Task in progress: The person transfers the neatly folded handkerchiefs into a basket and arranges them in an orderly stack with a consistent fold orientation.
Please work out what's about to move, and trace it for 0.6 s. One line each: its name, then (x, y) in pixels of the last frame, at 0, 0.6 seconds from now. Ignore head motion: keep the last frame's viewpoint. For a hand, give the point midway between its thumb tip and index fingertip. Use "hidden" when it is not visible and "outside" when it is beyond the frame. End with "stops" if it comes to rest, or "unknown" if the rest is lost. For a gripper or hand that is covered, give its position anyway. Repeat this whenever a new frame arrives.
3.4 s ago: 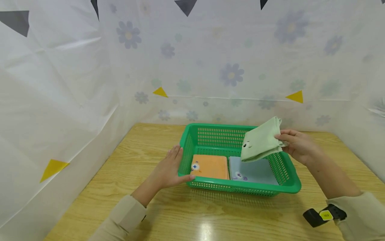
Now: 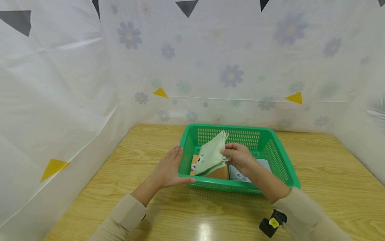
folded light green handkerchief: (211, 155) (203, 157)
right hand: (222, 149) (213, 153)

